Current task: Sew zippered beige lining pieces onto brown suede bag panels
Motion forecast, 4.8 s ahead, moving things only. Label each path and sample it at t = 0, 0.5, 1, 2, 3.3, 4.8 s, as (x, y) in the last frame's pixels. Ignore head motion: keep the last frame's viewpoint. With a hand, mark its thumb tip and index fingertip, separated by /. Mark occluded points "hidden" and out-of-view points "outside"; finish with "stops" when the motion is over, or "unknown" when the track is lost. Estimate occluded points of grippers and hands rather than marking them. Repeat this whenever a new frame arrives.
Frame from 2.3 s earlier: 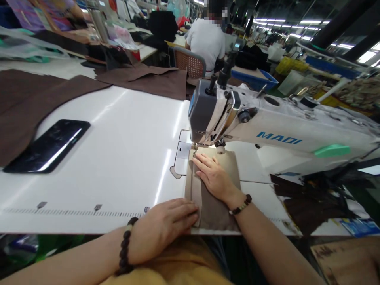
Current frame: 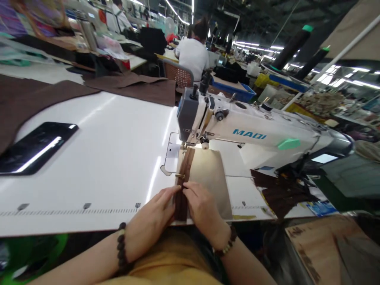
beige lining piece: (207, 182) (202, 183) (202, 183) (204, 197) (206, 188) hidden
brown zipper: (183, 180) (183, 183) (184, 183) (184, 197) (187, 189) hidden
brown suede bag panel: (24, 103) (24, 103) (24, 103) (24, 103) (24, 103) outside
left hand: (177, 207)/(183, 204) (175, 209)/(176, 210) (178, 214)/(180, 210) (183, 170)/(188, 163) (185, 223)/(191, 219) outside
right hand: (190, 194)/(182, 192) (187, 176)/(185, 178) (187, 170)/(182, 163) (187, 180)/(185, 166) (189, 174)/(184, 163) unknown

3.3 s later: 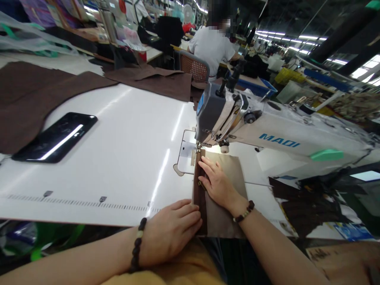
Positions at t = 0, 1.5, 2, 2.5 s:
beige lining piece: (221, 194) hidden hidden (225, 162)
brown zipper: (200, 192) hidden hidden (203, 156)
brown suede bag panel: (33, 97) outside (11, 80) (132, 174)
left hand: (198, 230)/(205, 226) outside outside (168, 177)/(174, 153)

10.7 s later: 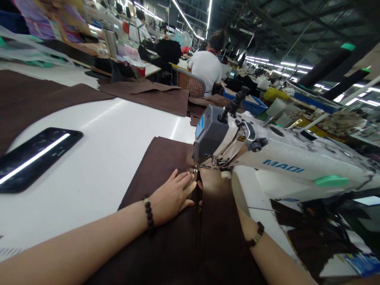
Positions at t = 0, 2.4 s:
brown zipper: (199, 210) (199, 226)
brown suede bag panel: (184, 214) outside
left hand: (193, 203)/(197, 185) outside/(211, 241)

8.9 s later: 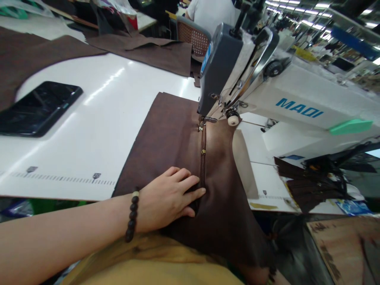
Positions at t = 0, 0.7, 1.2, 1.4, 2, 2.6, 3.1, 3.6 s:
beige lining piece: (243, 162) (243, 161) (244, 159) (245, 159) (242, 150) (241, 145) (240, 140) (239, 138)
brown zipper: (203, 160) (203, 159) (204, 159) (204, 158) (204, 152) (204, 146) (202, 136) (202, 133)
brown suede bag panel: (190, 174) (188, 171) (188, 170) (188, 168) (189, 162) (189, 158) (186, 152) (187, 142)
left hand: (197, 212)/(206, 191) (197, 213)/(205, 192) (205, 219)/(209, 193) (204, 216)/(208, 191) (200, 191)/(206, 174) (200, 180)/(206, 165) (197, 162)/(205, 150) (196, 152)/(202, 144)

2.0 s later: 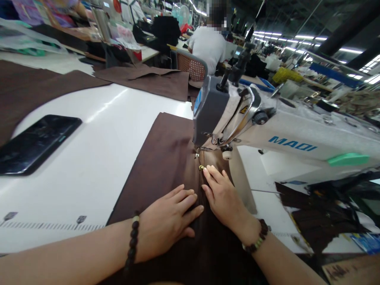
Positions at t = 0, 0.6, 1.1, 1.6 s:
beige lining piece: (242, 180) (239, 175) (238, 168) (237, 164)
brown zipper: (202, 182) (201, 175) (200, 163) (199, 159)
brown suede bag panel: (185, 194) (186, 190) (182, 181) (184, 169)
left hand: (198, 233)/(204, 209) (197, 217)/(203, 198) (195, 194)/(203, 180) (193, 182)/(199, 172)
right hand: (206, 184)/(203, 168) (204, 175)/(202, 161) (204, 162)/(202, 154) (203, 156)/(201, 159)

